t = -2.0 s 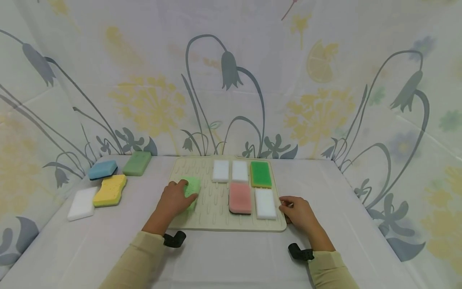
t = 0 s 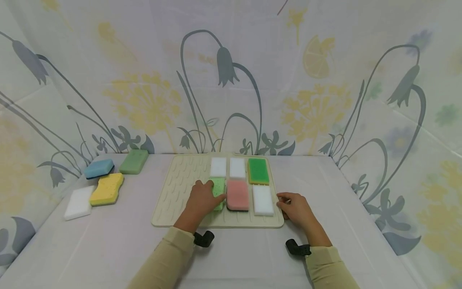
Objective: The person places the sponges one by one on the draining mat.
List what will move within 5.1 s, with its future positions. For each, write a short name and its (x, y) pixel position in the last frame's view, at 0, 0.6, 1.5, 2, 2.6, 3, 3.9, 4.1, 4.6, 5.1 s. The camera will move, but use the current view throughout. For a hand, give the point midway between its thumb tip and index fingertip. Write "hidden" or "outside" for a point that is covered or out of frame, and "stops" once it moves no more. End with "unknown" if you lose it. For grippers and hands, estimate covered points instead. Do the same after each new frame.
left hand: (221, 190) (219, 193) (210, 187) (194, 184) (176, 184) (164, 185) (137, 186) (134, 187) (124, 186) (118, 189)

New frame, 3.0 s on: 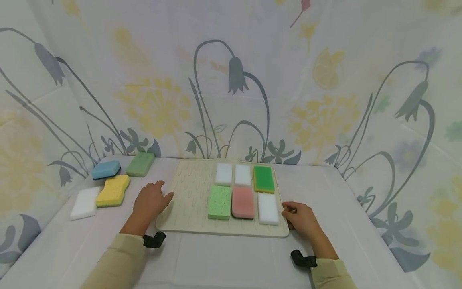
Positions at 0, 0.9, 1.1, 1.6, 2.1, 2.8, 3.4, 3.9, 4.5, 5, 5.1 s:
yellow sponge: (113, 191) (113, 191) (113, 191) (113, 191) (113, 188) (114, 189) (119, 186) (126, 180) (130, 179) (143, 177) (146, 177)
blue sponge: (106, 169) (106, 169) (106, 169) (106, 169) (106, 169) (106, 169) (107, 172) (112, 170) (112, 173) stops
left hand: (170, 189) (143, 188) (140, 189) (130, 188) (124, 191) (122, 191) (124, 185) (130, 181) (133, 177) (146, 178) (148, 178)

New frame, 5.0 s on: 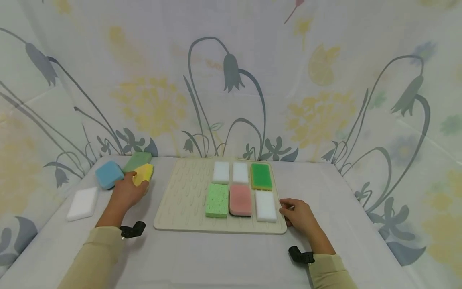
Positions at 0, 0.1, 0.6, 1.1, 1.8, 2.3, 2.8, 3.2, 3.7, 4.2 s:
yellow sponge: (140, 177) (142, 177) (152, 175) (161, 174) (172, 174) (179, 173) (185, 171) (190, 170) (195, 170) (199, 169)
left hand: (143, 178) (145, 177) (156, 175) (167, 176) (177, 175) (184, 173) (191, 171) (196, 170) (201, 170) (207, 169)

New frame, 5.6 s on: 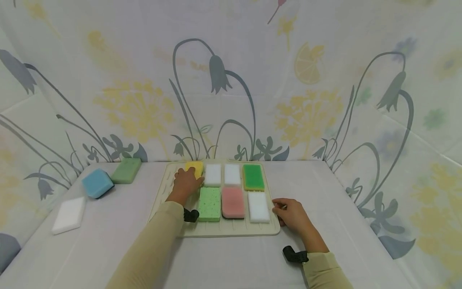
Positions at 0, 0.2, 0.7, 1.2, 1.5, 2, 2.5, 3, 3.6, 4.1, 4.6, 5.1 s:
left hand: (201, 173) (201, 173) (200, 173) (194, 171) (189, 171) (179, 171) (169, 172) (158, 172) (141, 173) (125, 176) (118, 178) (113, 179)

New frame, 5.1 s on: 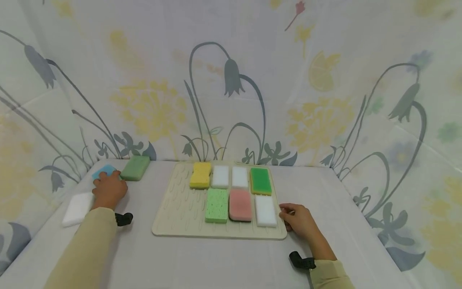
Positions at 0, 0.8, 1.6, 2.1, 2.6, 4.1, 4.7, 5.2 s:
blue sponge: (106, 177) (106, 177) (110, 176) (116, 178) (127, 179) (149, 183) (160, 188) (169, 193)
left hand: (123, 176) (120, 176) (124, 177) (131, 180) (141, 182) (163, 188) (173, 194) (181, 200)

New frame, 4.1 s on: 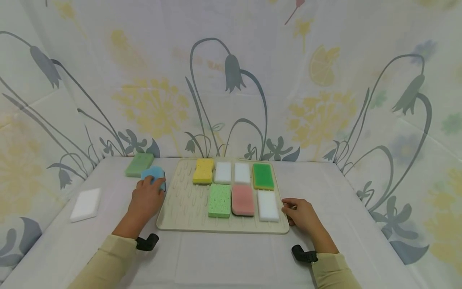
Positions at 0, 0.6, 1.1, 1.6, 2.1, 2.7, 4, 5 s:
blue sponge: (153, 180) (164, 184) (172, 189) (180, 191) (187, 194) (194, 196) stops
left hand: (166, 184) (176, 190) (184, 195) (192, 198) (198, 201) (205, 203) (207, 205) (189, 192)

